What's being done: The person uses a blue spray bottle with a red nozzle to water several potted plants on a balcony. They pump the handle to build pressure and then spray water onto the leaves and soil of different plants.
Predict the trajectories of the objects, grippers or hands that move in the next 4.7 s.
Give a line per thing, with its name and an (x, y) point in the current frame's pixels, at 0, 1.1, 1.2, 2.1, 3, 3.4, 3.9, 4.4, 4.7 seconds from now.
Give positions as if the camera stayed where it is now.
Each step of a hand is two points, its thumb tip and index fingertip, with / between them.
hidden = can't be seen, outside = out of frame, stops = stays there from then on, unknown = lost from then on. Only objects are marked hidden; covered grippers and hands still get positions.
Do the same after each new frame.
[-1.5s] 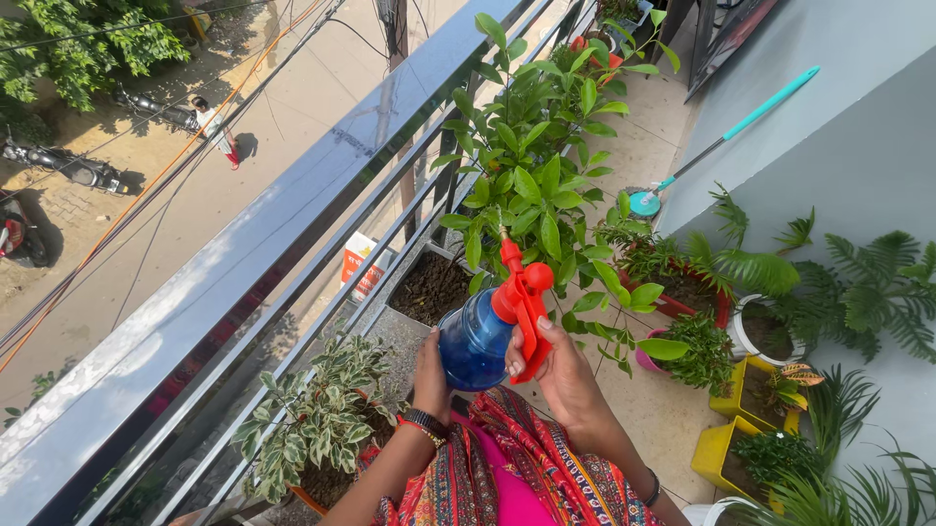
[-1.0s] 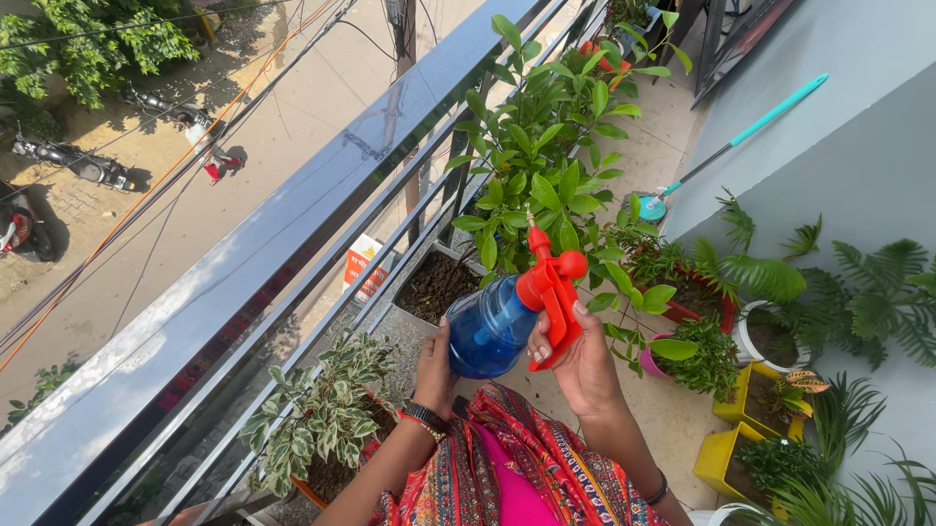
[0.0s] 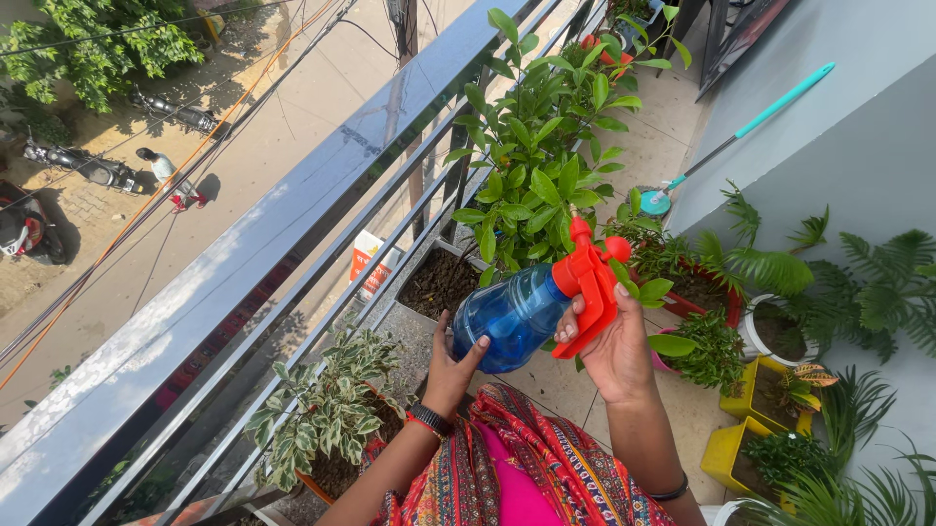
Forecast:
blue spray bottle with red pump nozzle: (531, 302) (512, 327) (512, 326) (507, 324) (504, 311) (493, 310) (487, 309) (491, 311) (501, 316)
left hand: (485, 342)/(444, 315) (442, 327)/(464, 323) (441, 329)/(465, 321) (431, 328)/(437, 309) (421, 317)/(417, 291) (414, 316)/(414, 296) (413, 313)/(424, 295) (415, 313)/(420, 295) (422, 320)/(421, 301)
right hand: (621, 285)/(585, 305) (585, 313)/(587, 275) (584, 312)/(584, 277) (750, 280)/(769, 249) (698, 288)/(721, 256) (602, 302)/(621, 264) (587, 302)/(604, 263) (598, 303)/(613, 266) (739, 283)/(775, 253)

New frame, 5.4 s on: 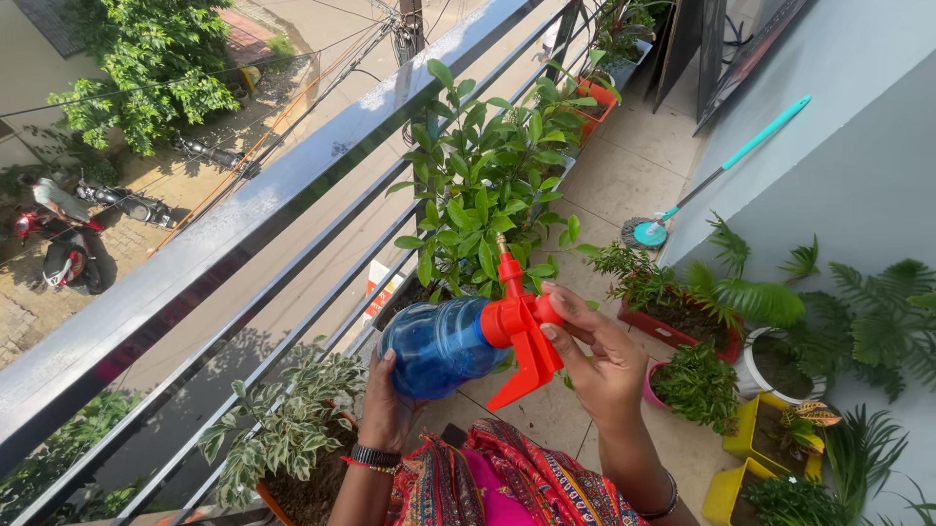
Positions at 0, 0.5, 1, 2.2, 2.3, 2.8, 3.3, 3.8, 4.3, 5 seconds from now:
blue spray bottle with red pump nozzle: (462, 339) (503, 350) (514, 342) (519, 352) (521, 352) (532, 352) (522, 347) (522, 346) (523, 350) (504, 333)
left hand: (389, 350)/(396, 330) (425, 368)/(429, 350) (442, 369)/(453, 364) (508, 433)/(481, 332) (509, 437)/(482, 332) (501, 421)/(479, 343) (492, 410)/(476, 332) (491, 408)/(474, 338) (496, 408)/(484, 330) (489, 419)/(451, 317)
right hand: (557, 334)/(568, 300) (607, 328)/(611, 294) (606, 329)/(559, 346) (606, 336)/(563, 382) (595, 341)/(561, 386) (612, 337)/(580, 384) (608, 331)/(565, 377) (579, 339)/(563, 377) (577, 339)/(563, 377) (567, 322)/(550, 361)

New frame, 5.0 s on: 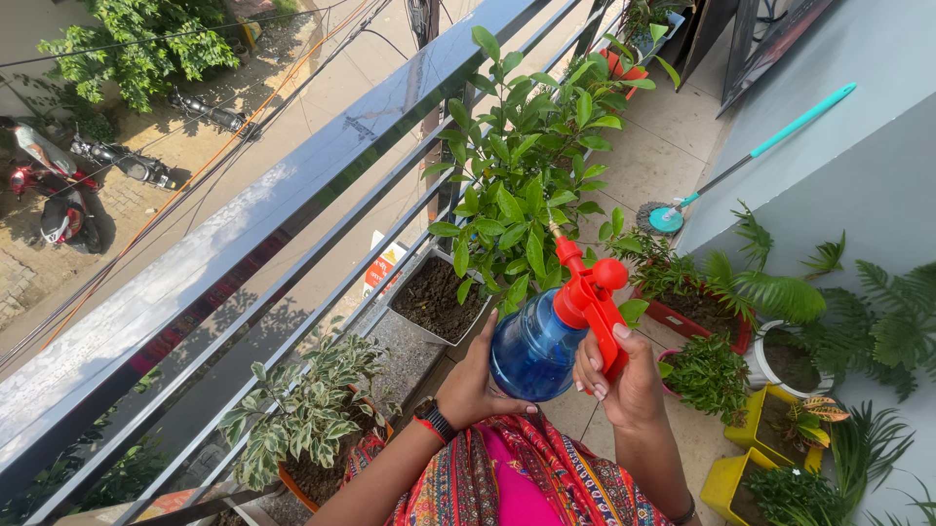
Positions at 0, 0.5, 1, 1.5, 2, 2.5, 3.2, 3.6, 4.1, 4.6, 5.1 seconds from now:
blue spray bottle with red pump nozzle: (550, 330) (553, 333) (556, 336) (556, 335) (556, 335) (551, 337) (529, 334) (517, 335) (534, 326) (538, 323) (524, 324)
left hand: (532, 416)/(489, 311) (513, 407)/(494, 313) (507, 404)/(496, 316) (507, 404)/(495, 317) (508, 404)/(495, 317) (508, 405)/(498, 320) (512, 409)/(480, 342) (506, 405)/(466, 344) (505, 400)/(473, 342) (508, 402)/(492, 351) (501, 394)/(481, 352)
right hand: (623, 324)/(603, 362) (627, 327)/(608, 366) (632, 333)/(612, 371) (632, 330)/(610, 371) (634, 332)/(609, 371) (633, 332)/(603, 370) (600, 335)/(577, 374) (593, 346)/(560, 381) (606, 335)/(583, 367) (629, 318)/(588, 357) (591, 334)/(568, 368)

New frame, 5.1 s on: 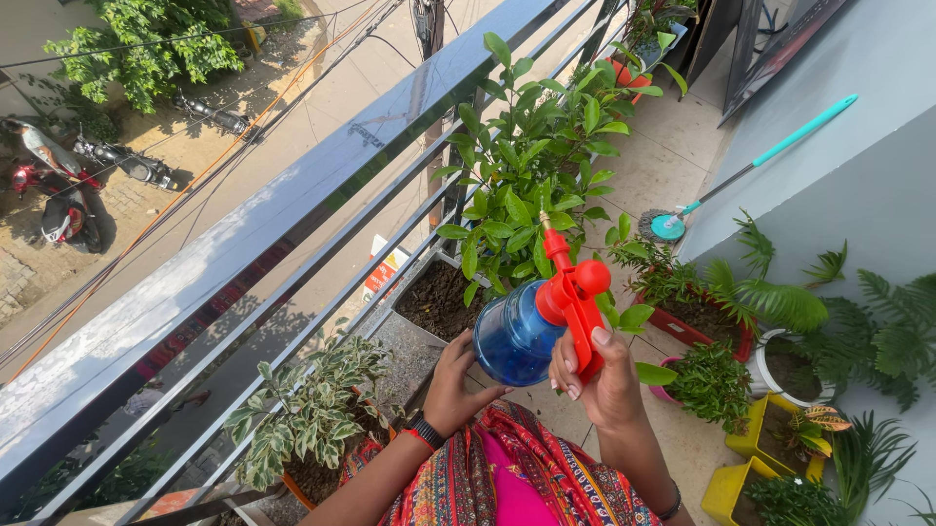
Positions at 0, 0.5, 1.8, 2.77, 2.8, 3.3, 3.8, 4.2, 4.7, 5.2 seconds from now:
blue spray bottle with red pump nozzle: (532, 321) (520, 342) outside (449, 511) (449, 511) (451, 495) (455, 504) (460, 492) stops
left hand: (507, 392)/(487, 350) (507, 416)/(485, 375) outside outside/(423, 513) outside/(423, 510) outside/(427, 486) outside/(427, 498) (445, 503)/(434, 490) (444, 498)/(431, 489) (451, 503)/(431, 493)
right hand: (601, 331)/(578, 364) (578, 332)/(556, 367) outside (465, 486)/(466, 507) (466, 482)/(468, 504) (468, 476)/(459, 471) (470, 494)/(455, 479) (481, 481)/(462, 473) (459, 510)/(450, 476) (464, 481)/(473, 467)

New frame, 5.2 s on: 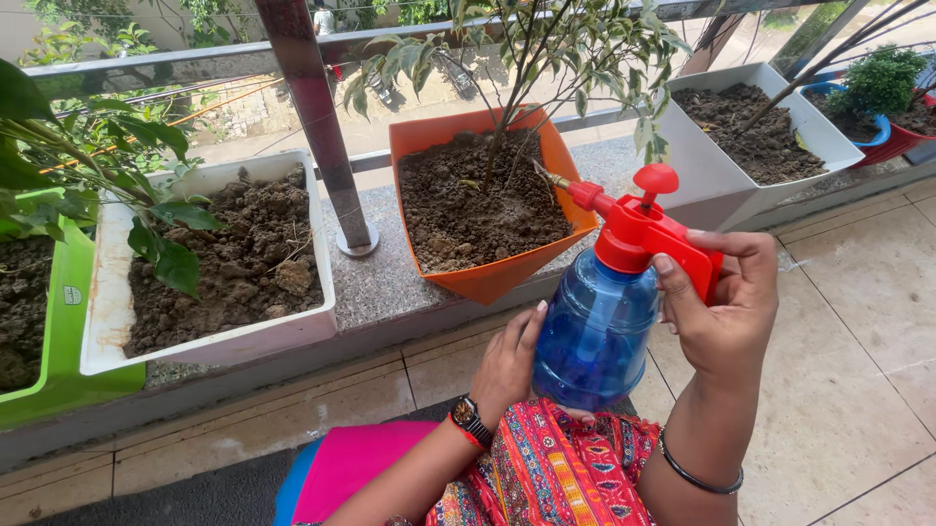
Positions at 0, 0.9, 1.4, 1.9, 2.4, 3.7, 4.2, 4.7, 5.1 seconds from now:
blue spray bottle with red pump nozzle: (605, 302) (628, 304) (622, 296) (613, 296) (612, 288) (604, 294) (617, 332) (619, 343) (614, 339)
left hand: (542, 364)/(539, 307) (549, 356)/(563, 308) (576, 399)/(555, 313) (576, 390)/(549, 313) (567, 391)/(553, 305) (578, 412)/(532, 298) (592, 450)/(563, 311) stops
right hand: (661, 260)/(702, 241) (677, 253)/(719, 226) (671, 246)/(710, 218) (655, 243)/(692, 225) (671, 244)/(713, 225) (671, 248)/(703, 238) (672, 297)/(698, 254) (666, 307)/(687, 252) (658, 295)/(681, 257)

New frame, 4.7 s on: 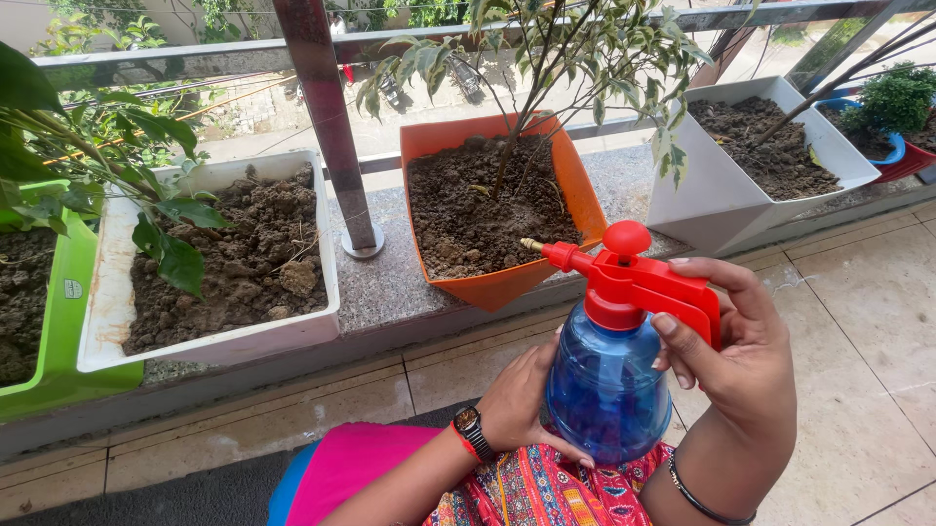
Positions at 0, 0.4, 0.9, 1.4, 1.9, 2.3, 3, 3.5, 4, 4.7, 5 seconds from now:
blue spray bottle with red pump nozzle: (610, 357) (605, 352) (604, 348) (600, 343) (596, 342) (599, 338) (623, 317) (624, 315) (620, 312) stops
left hand: (581, 472)/(559, 326) (578, 465)/(559, 324) (571, 463)/(558, 322) (566, 460)/(553, 318) (563, 460)/(552, 320) (561, 457)/(551, 317) (581, 447)/(549, 312) (583, 444)/(557, 313) (577, 442)/(554, 310) stops
right hand: (659, 323)/(683, 267) (651, 310)/(677, 272) (651, 297)/(678, 259) (644, 294)/(669, 258) (638, 292)/(665, 263) (653, 285)/(684, 260) (687, 267)/(730, 230) (687, 263)/(727, 231) (686, 267)/(727, 250) (666, 279)/(703, 249) (671, 278)/(710, 261)

